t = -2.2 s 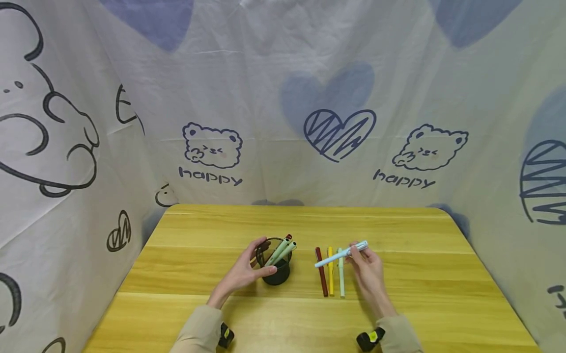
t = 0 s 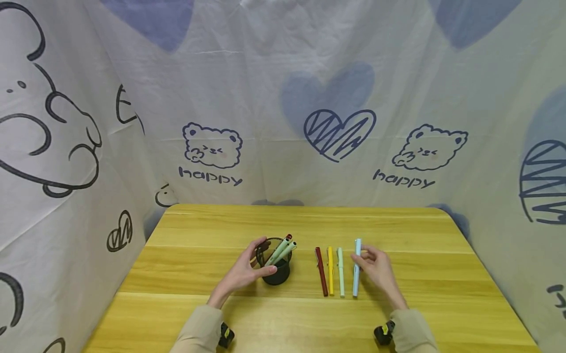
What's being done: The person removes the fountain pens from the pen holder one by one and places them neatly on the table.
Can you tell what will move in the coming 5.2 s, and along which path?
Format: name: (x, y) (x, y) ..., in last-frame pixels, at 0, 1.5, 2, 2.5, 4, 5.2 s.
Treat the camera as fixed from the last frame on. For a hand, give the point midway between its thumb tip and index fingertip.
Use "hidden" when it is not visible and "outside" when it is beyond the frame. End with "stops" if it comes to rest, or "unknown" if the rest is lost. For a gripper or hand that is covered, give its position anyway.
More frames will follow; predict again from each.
right hand: (349, 248) (346, 255) (345, 256) (346, 256) (345, 255) (312, 247)

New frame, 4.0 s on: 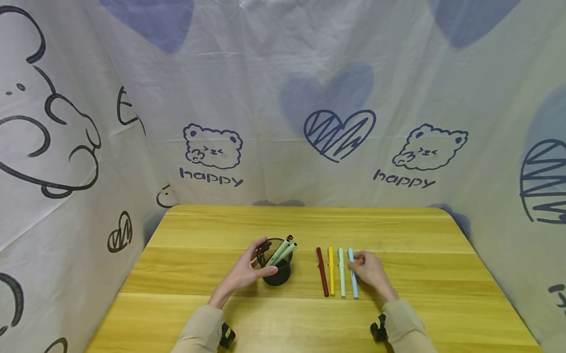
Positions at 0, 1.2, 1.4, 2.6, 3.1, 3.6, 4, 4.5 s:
right hand: (346, 256) (313, 248) (301, 246) (288, 246) (290, 246) (293, 244) (300, 239) (306, 238)

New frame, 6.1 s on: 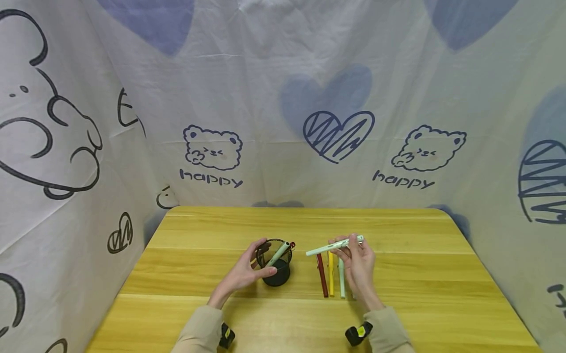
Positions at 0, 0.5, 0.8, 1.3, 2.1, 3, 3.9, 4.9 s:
pale green fountain pen: (335, 245) (343, 246) (351, 250) (363, 254) (370, 263) (366, 272) stops
right hand: (342, 233) (345, 235) (351, 235) (360, 237) (364, 242) (359, 254) (357, 258) (355, 258)

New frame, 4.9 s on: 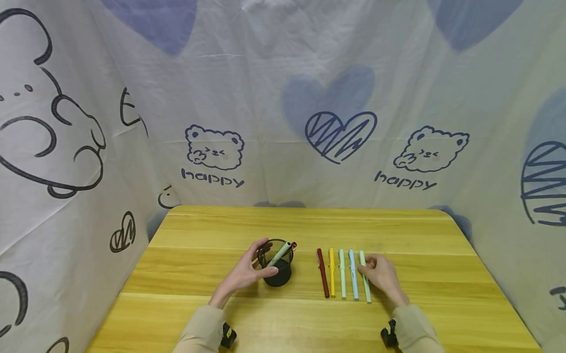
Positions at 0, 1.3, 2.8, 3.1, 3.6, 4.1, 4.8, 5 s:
right hand: (356, 259) (355, 259) (326, 246) (306, 244) (290, 242) stops

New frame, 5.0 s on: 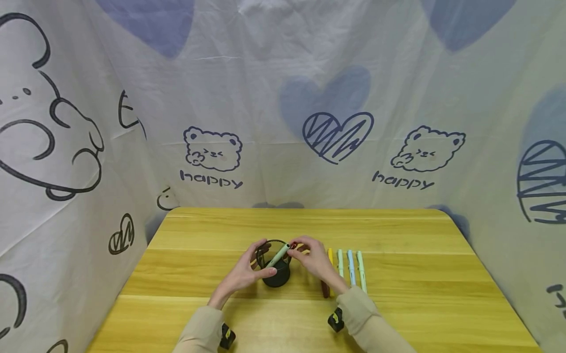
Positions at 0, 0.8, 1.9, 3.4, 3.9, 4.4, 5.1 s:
dark red fountain pen: (285, 254) (289, 254) (306, 249) (345, 258) (358, 259) (368, 268) (378, 267)
right hand: (285, 245) (293, 241) (316, 236) (351, 246) (364, 245) stops

